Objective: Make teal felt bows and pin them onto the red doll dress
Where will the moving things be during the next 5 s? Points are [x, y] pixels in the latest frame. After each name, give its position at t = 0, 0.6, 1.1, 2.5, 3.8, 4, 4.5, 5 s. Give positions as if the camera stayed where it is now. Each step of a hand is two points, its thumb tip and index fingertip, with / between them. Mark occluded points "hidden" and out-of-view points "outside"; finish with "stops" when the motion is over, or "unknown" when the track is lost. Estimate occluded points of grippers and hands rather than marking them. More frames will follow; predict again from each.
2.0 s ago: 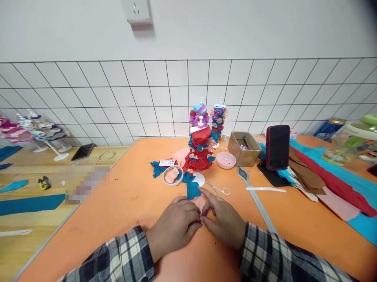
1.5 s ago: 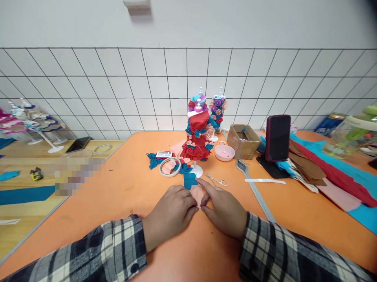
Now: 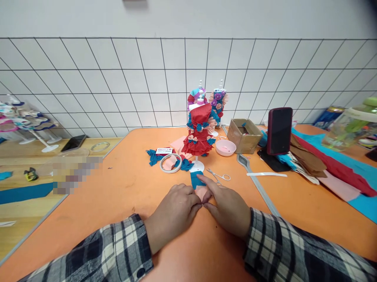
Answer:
right hand: [208, 204]/[198, 177] [207, 205]/[197, 179] [207, 205]/[196, 180] [208, 205]/[197, 184] [211, 195]/[202, 178] [208, 201]/[200, 181] [207, 201]/[197, 183] [207, 201]/[196, 186]

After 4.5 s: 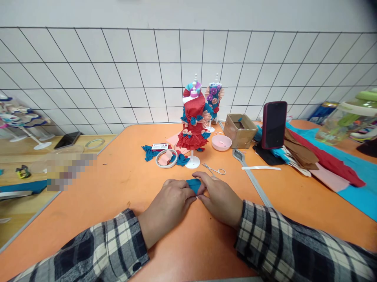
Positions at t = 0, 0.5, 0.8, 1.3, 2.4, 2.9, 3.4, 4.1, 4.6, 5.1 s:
teal and pink felt bow piece: [194, 186] [194, 187] [195, 188] [197, 191] [195, 194] [196, 197] [195, 197] [192, 179] [190, 178] [196, 182]
left hand: [196, 198]/[197, 199] [195, 196]/[196, 199] [193, 196]/[194, 200] [193, 195]/[194, 200] [195, 197]/[197, 199] [194, 197]/[196, 199] [193, 198]/[198, 200] [189, 184]/[189, 186] [190, 181]/[188, 185] [192, 187]/[193, 190]
right hand: [202, 195]/[192, 178] [201, 195]/[191, 180] [202, 196]/[192, 178] [200, 195]/[192, 179] [202, 196]/[193, 183] [202, 196]/[194, 185] [201, 196]/[191, 182] [195, 190]/[192, 183] [196, 192]/[192, 191] [194, 189]/[202, 179]

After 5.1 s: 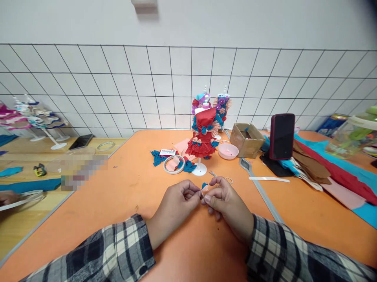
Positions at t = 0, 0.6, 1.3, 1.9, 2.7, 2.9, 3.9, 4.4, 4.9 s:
teal and pink felt bow piece: [204, 189] [207, 189] [207, 195] [205, 201] [204, 190] [205, 190] [205, 211] [207, 191] [206, 186]
left hand: [200, 194]/[201, 197] [204, 195]/[206, 199] [202, 199]/[206, 200] [202, 199]/[198, 177] [198, 190]/[200, 192] [200, 191]/[201, 193] [198, 211]/[200, 216] [202, 197]/[203, 198] [203, 193]/[203, 191]
right hand: [203, 196]/[210, 186] [206, 190]/[213, 186] [207, 199]/[203, 188] [210, 197]/[202, 200] [209, 192]/[204, 187] [206, 197]/[204, 196] [205, 204]/[206, 208] [208, 199]/[210, 203] [211, 196]/[207, 196]

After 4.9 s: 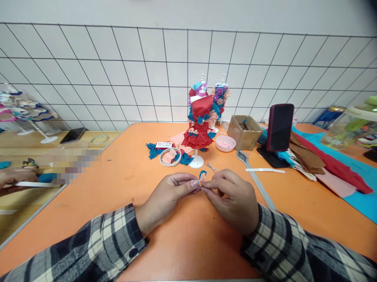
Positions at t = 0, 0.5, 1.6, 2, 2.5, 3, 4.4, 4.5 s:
teal and pink felt bow piece: [201, 178] [203, 189] [200, 186] [196, 180] [198, 183] [197, 185] [204, 191] [204, 191]
left hand: [199, 184]/[199, 182] [201, 194]/[202, 196] [202, 191]/[199, 189] [196, 183]/[195, 185] [197, 186]/[200, 186] [196, 187]/[198, 187] [204, 199]/[203, 202] [203, 199]/[203, 202]
right hand: [207, 187]/[203, 187] [200, 193]/[199, 187] [202, 188]/[203, 188] [200, 189]/[197, 183] [207, 185]/[202, 185] [219, 181]/[210, 177] [206, 194]/[198, 189] [203, 198]/[198, 189]

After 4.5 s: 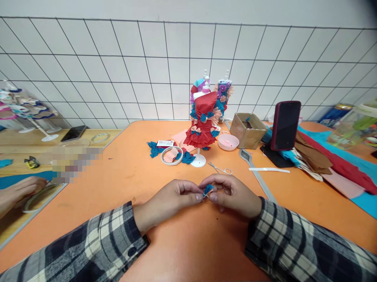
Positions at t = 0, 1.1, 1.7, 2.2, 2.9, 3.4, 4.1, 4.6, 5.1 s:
teal and pink felt bow piece: [207, 191] [205, 191] [202, 192] [203, 190] [196, 179] [191, 173] [194, 176] [199, 182] [194, 181]
small silver scissors: [220, 170] [220, 170] [220, 170] [220, 170] [217, 171] [216, 169] [207, 198] [208, 198] [206, 193]
left hand: [206, 199]/[205, 202] [205, 197]/[203, 200] [202, 191]/[203, 183] [200, 189]/[201, 192] [193, 180]/[194, 184] [189, 174]/[190, 178] [193, 177]/[194, 182] [198, 183]/[198, 188] [198, 183]/[194, 189]
right hand: [206, 198]/[200, 189] [204, 205]/[195, 176] [205, 192]/[202, 191] [210, 186]/[208, 183] [226, 175]/[222, 175] [225, 176]/[221, 176] [200, 218]/[206, 204] [200, 213]/[204, 207] [202, 212]/[204, 208]

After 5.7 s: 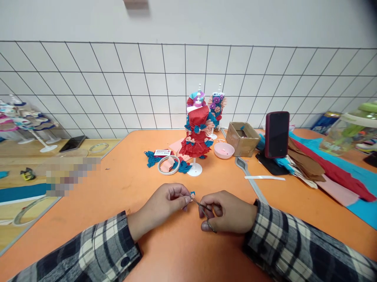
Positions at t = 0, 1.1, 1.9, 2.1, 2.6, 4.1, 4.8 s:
teal and pink felt bow piece: [192, 195] [189, 195] [194, 199] [196, 207] [196, 201] [197, 193] [197, 194]
small silver scissors: [204, 207] [207, 192] [205, 180] stops
left hand: [195, 200]/[191, 203] [192, 192]/[192, 198] [196, 196]/[196, 180] [199, 201]/[198, 182] [196, 196]/[196, 181] [195, 196]/[193, 198] [193, 194]/[192, 181]
right hand: [202, 231]/[202, 222] [207, 206]/[208, 197] [203, 199]/[197, 186] [197, 204]/[196, 204] [197, 207]/[193, 196] [203, 198]/[198, 192] [204, 193]/[201, 195]

